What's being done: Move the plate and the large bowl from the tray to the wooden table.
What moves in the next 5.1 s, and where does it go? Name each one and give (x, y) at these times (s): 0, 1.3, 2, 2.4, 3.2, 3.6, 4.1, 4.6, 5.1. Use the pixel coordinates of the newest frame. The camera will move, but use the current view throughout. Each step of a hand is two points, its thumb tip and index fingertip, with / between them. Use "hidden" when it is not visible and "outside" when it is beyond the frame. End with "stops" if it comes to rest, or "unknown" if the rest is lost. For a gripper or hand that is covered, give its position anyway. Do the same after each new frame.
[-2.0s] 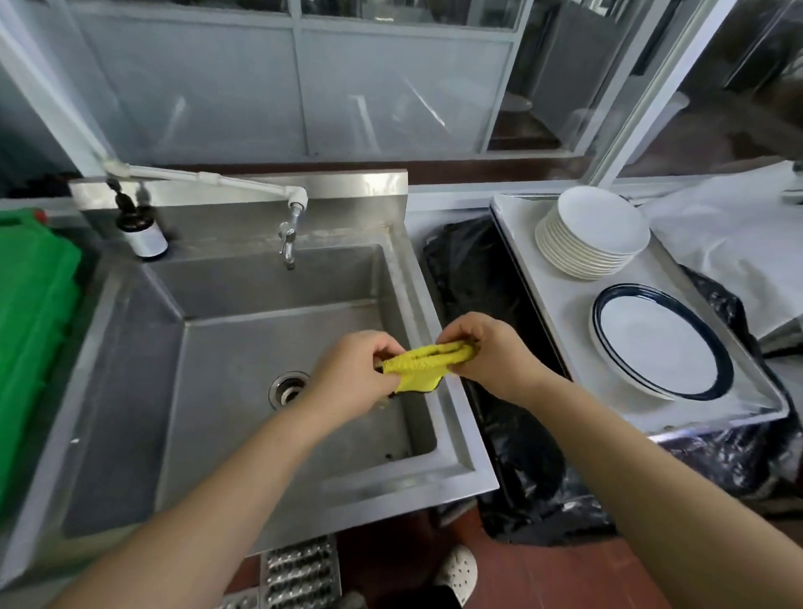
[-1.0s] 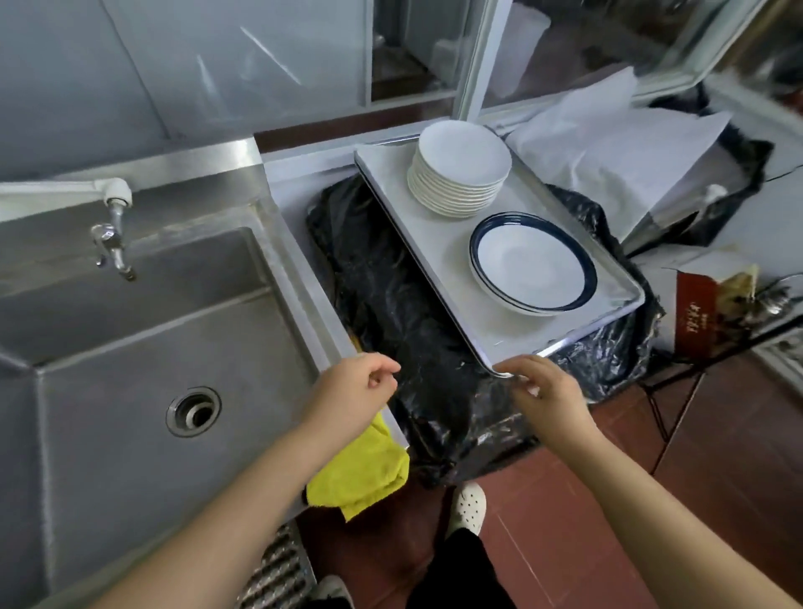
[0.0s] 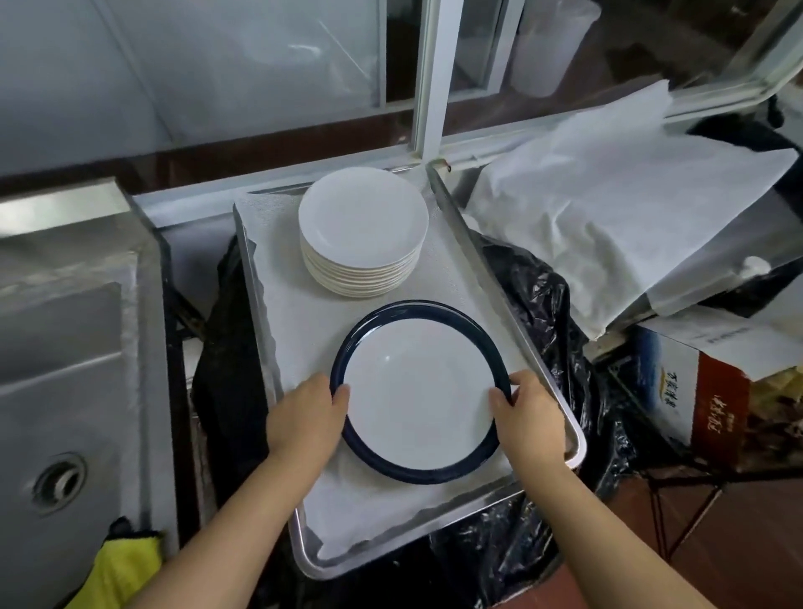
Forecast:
stack of large blue-rimmed bowls: (420, 392) (422, 384) outside hidden hidden hidden hidden hidden hidden
left hand: (340, 379)/(327, 404) (353, 362)/(343, 386) outside outside unknown
right hand: (495, 387)/(505, 383) (491, 375)/(492, 392) outside unknown

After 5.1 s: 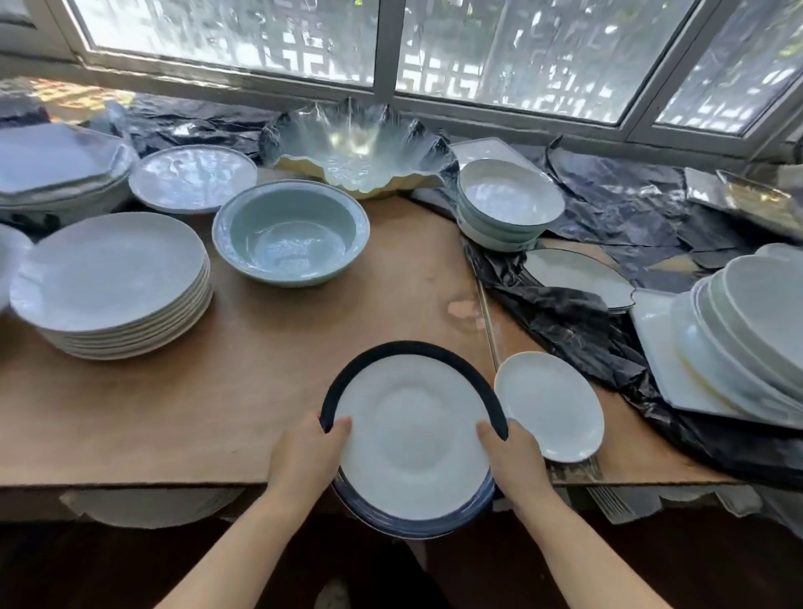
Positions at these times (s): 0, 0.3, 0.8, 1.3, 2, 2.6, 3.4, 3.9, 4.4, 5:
stack of large blue-rimmed bowls: (414, 439) (431, 362) (437, 294) (437, 279) (449, 276) hidden hidden hidden hidden hidden
left hand: (342, 415)/(342, 433) (369, 355)/(368, 368) (380, 295)/(378, 309) (381, 283)/(380, 296) (293, 336)/(288, 345) unknown
right hand: (480, 421)/(476, 431) (482, 357)/(479, 369) (474, 294)/(478, 302) (472, 279)/(474, 288) (375, 296)/(370, 300) outside unknown

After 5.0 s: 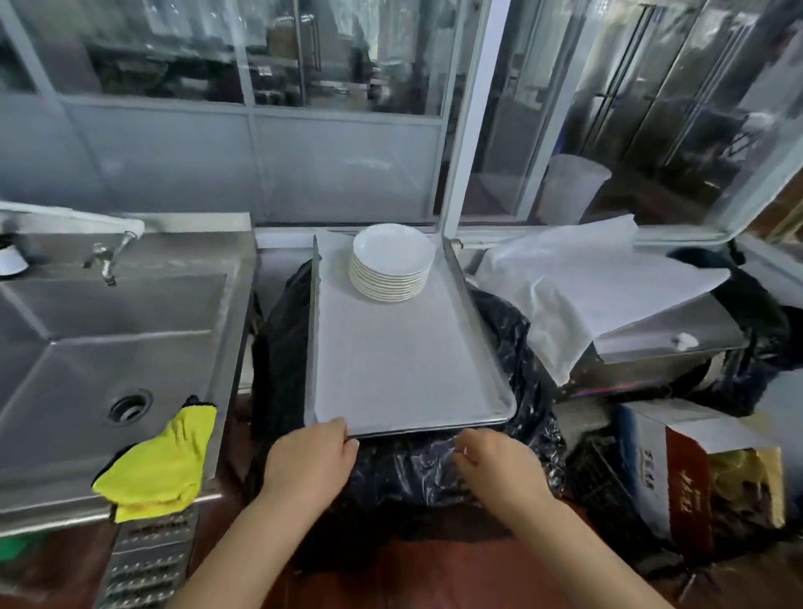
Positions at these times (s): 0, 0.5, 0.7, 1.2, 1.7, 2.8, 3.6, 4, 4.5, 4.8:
left hand: (354, 432)/(343, 444) (358, 293)/(352, 305) (353, 259)/(346, 267) (358, 242)/(350, 257) (365, 236)/(353, 252) (363, 240)/(349, 249) (365, 240)/(360, 246) (367, 238)/(362, 239) (366, 230)/(355, 238) (370, 231)/(361, 232)
right hand: (455, 447)/(460, 448) (439, 303)/(436, 301) (428, 270)/(430, 265) (422, 244)/(427, 254) (420, 246)/(425, 254) (415, 245)/(419, 253) (413, 240)/(414, 248) (413, 241)/(413, 246) (410, 235)/(412, 241) (418, 240)/(413, 241)

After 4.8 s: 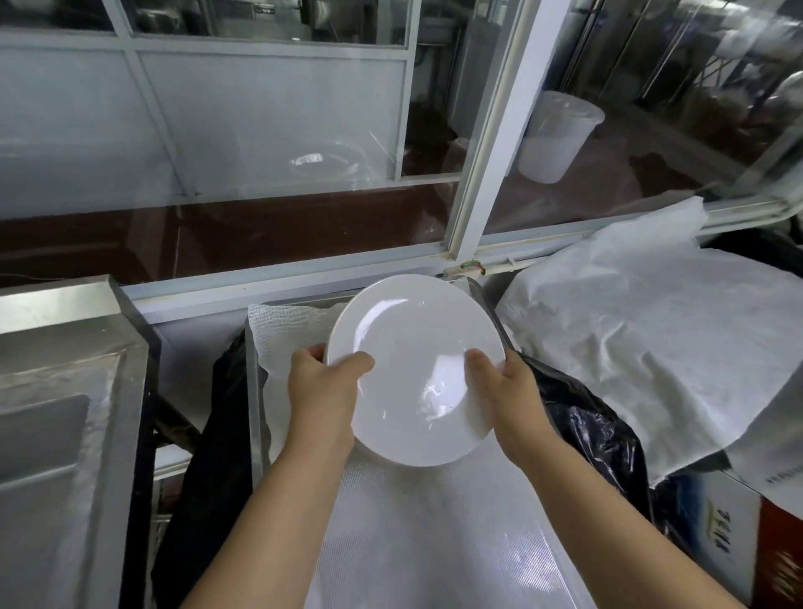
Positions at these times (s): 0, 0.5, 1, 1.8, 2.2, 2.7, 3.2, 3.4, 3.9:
stack of small white plates: (415, 370) (587, 508) hidden hidden hidden hidden hidden hidden hidden
left hand: (372, 360)/(347, 346) (538, 480)/(519, 459) unknown
right hand: (469, 358)/(457, 358) (657, 508)/(636, 515) unknown

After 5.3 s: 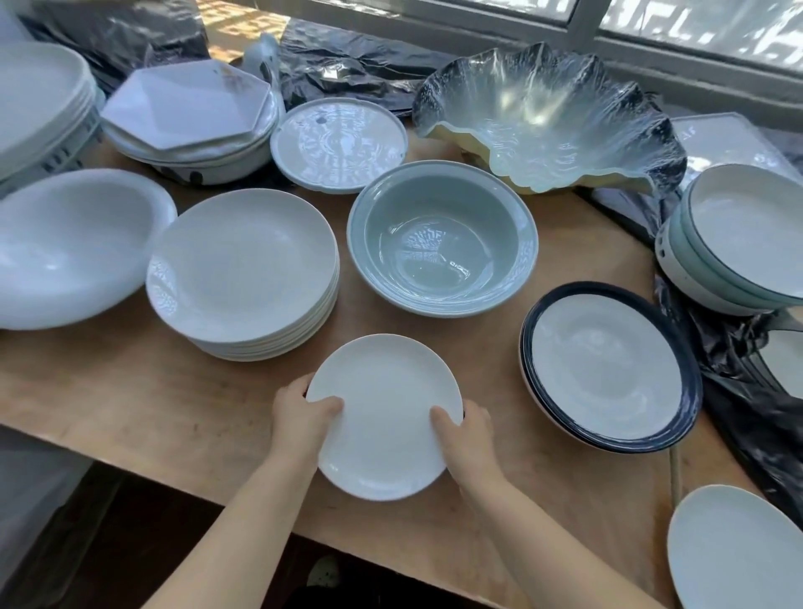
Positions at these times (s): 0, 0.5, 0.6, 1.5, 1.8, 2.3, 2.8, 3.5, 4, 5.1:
left hand: (341, 402)/(336, 379) (256, 416)/(234, 386) (212, 447)/(186, 416) unknown
right hand: (435, 407)/(435, 408) (356, 409)/(357, 364) (307, 431)/(297, 390) unknown

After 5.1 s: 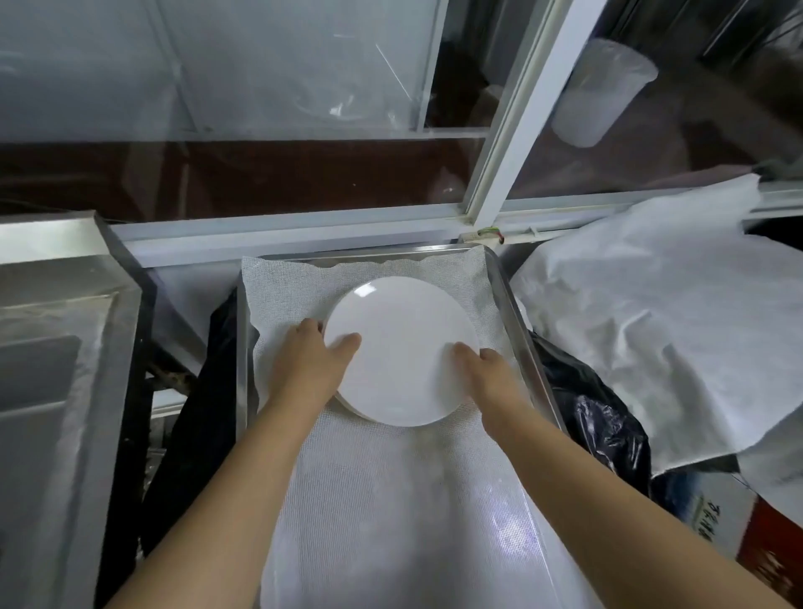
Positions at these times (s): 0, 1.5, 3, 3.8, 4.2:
stack of small white plates: (400, 350) outside hidden hidden hidden
left hand: (355, 331)/(325, 333) outside unknown
right hand: (460, 347)/(459, 363) outside unknown

